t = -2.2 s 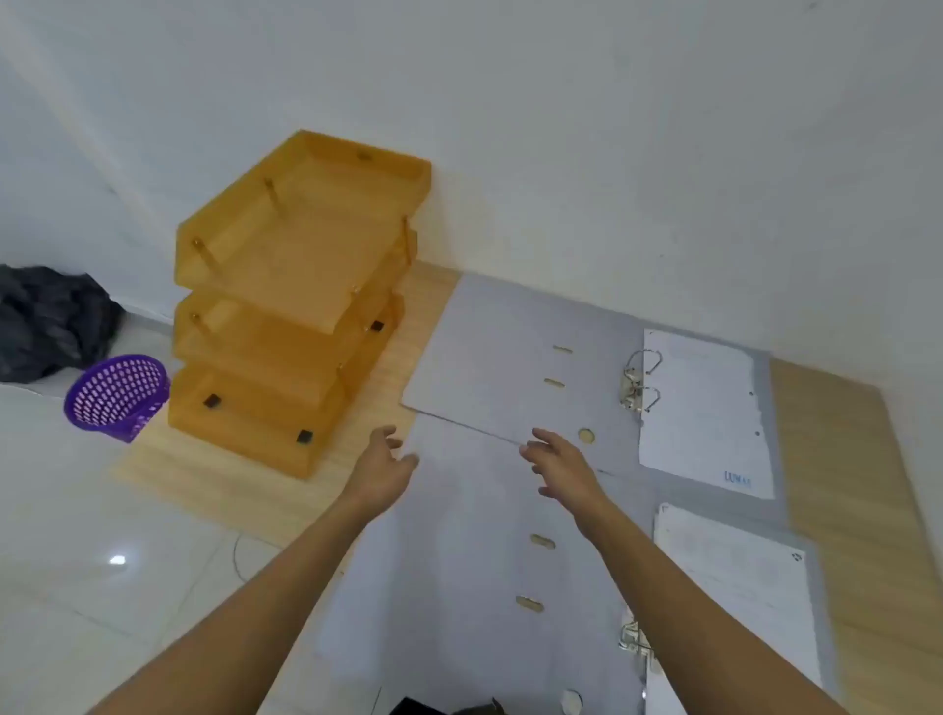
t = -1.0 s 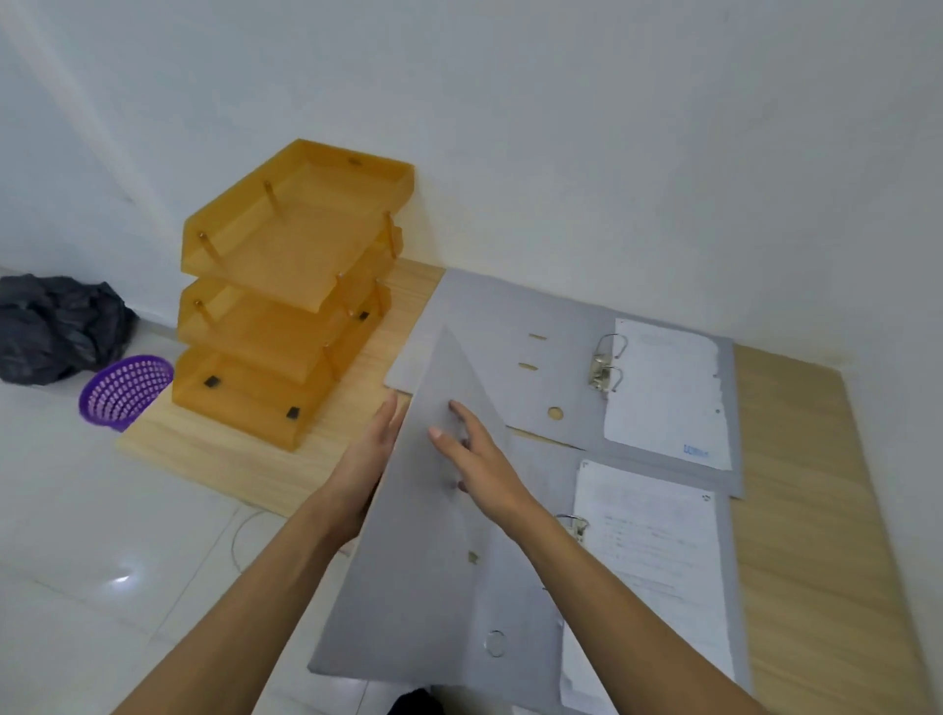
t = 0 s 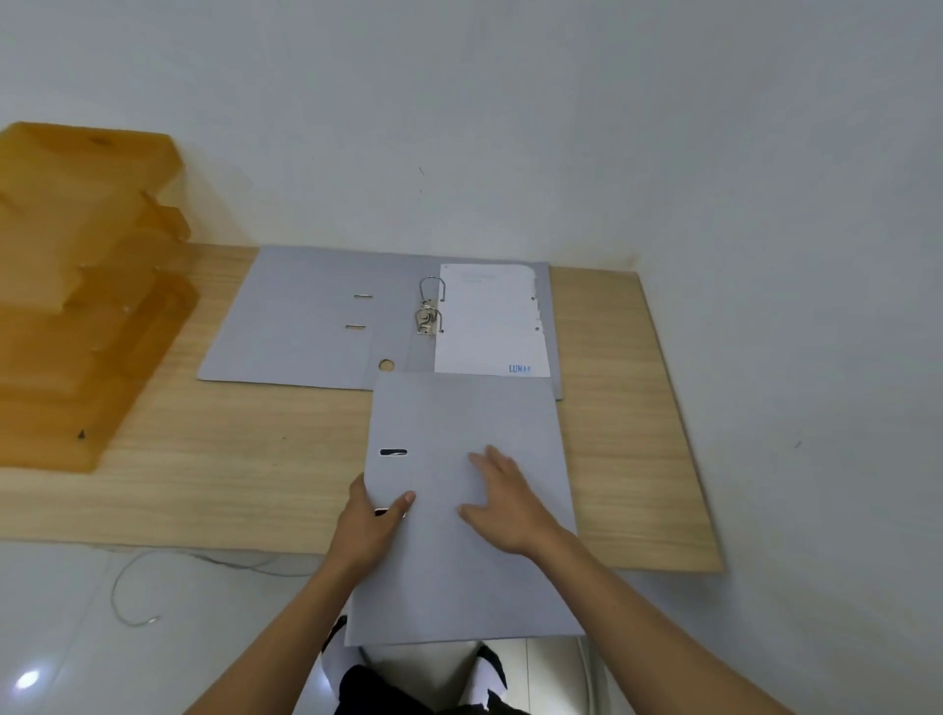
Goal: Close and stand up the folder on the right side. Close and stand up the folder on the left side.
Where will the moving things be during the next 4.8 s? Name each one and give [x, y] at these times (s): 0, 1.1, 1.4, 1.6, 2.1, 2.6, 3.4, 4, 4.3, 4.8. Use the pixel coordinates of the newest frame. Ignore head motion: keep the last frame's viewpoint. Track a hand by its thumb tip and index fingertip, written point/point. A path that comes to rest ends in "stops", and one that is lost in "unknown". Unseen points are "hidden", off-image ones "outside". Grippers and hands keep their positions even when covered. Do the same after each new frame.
grey lever arch binder: [464, 501] [574, 452] [630, 362] [653, 350] [696, 307] [714, 256] [715, 253] [696, 245] stops
left hand: [411, 492]/[375, 470] [595, 407]/[598, 414] [666, 445]/[663, 386] [650, 428]/[642, 374] [689, 385]/[663, 298] [716, 323]/[681, 255] [692, 307]/[664, 284] [471, 354]/[472, 353] [355, 357]/[357, 358] [230, 368]/[218, 361]
right hand: [461, 505]/[475, 451] [619, 393]/[607, 382] [665, 383]/[684, 305] [675, 409]/[706, 331] [725, 360]/[732, 341] [727, 315]/[742, 306] [713, 318]/[725, 294] [523, 347]/[514, 337] [427, 347]/[421, 339] [303, 333]/[308, 316]

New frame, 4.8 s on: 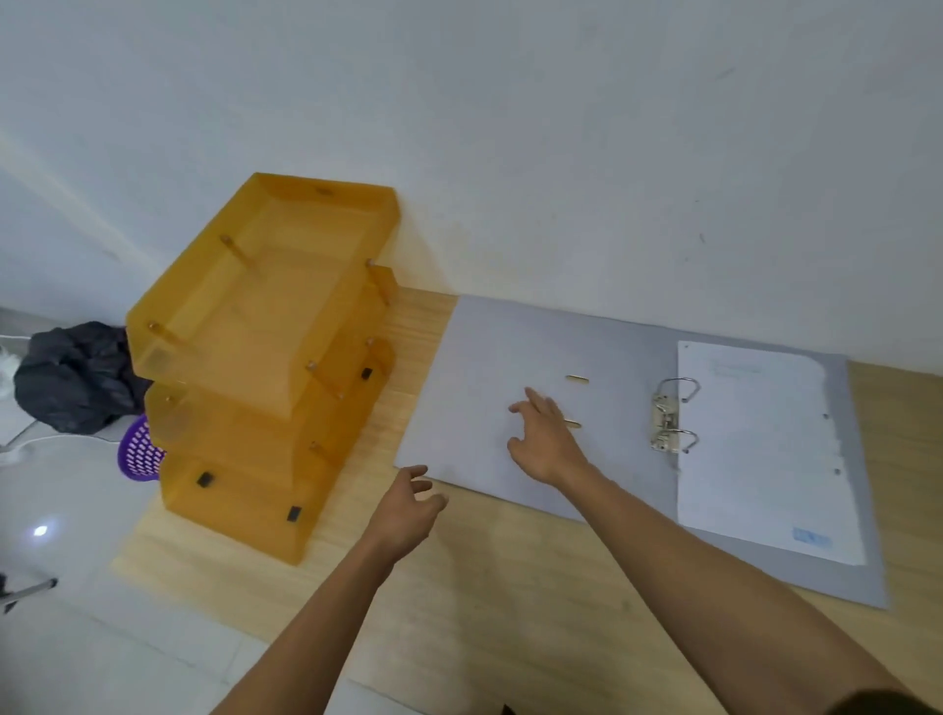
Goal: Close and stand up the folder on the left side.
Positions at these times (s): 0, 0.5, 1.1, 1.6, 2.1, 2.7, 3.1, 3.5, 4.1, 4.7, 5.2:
grey lever arch binder: [641, 431] [611, 465] [568, 465] [635, 486] [669, 522] [690, 537] [696, 545] [747, 495] outside outside outside
left hand: [442, 491]/[424, 466] [432, 471]/[394, 456] [400, 444]/[389, 407] [537, 391]/[543, 360] [611, 488]/[588, 461] [639, 537]/[612, 510] [627, 471]/[639, 498] [815, 485]/[813, 488] outside outside outside
right hand: [515, 439]/[516, 408] [485, 512]/[495, 475] [429, 441]/[447, 415] [522, 370]/[528, 351] [779, 528]/[755, 473] [650, 554]/[680, 497] [683, 514]/[705, 487] [832, 467]/[832, 445] outside outside outside

